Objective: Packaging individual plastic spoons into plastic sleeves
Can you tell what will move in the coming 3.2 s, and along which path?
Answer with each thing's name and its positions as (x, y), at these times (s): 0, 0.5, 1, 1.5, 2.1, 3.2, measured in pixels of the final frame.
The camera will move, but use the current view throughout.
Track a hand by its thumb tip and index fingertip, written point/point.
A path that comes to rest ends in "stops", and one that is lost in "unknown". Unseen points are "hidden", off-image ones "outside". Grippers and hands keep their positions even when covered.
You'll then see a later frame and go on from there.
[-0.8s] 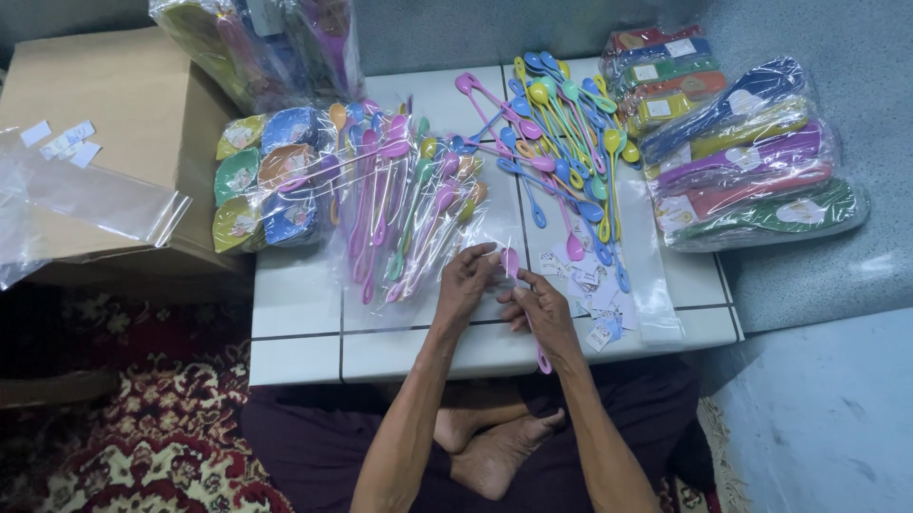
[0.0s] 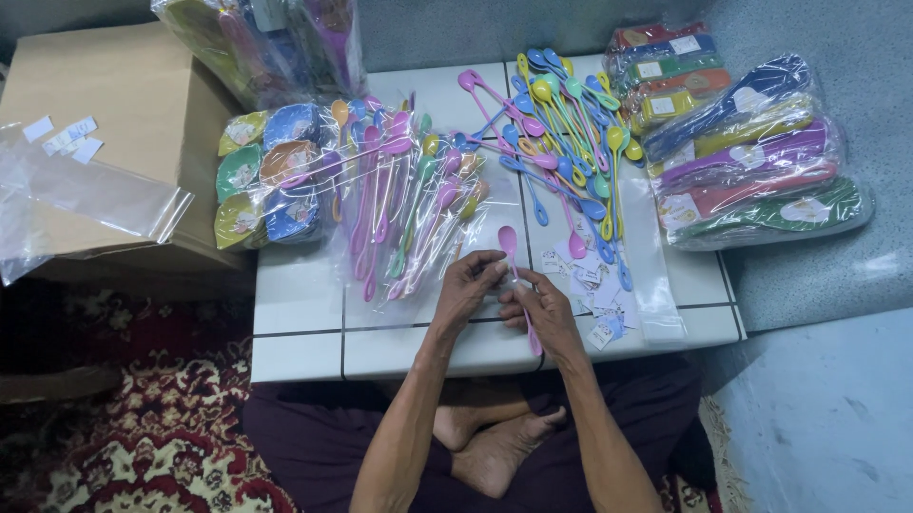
pink long-handled plastic spoon: (521, 291) (514, 281) (503, 264) (498, 246) (491, 232) (495, 227)
right hand: (519, 287)/(513, 271) (514, 291)/(507, 277) (513, 291)/(507, 281) (516, 292)/(512, 277) (518, 283)/(515, 292) (515, 290)/(516, 267)

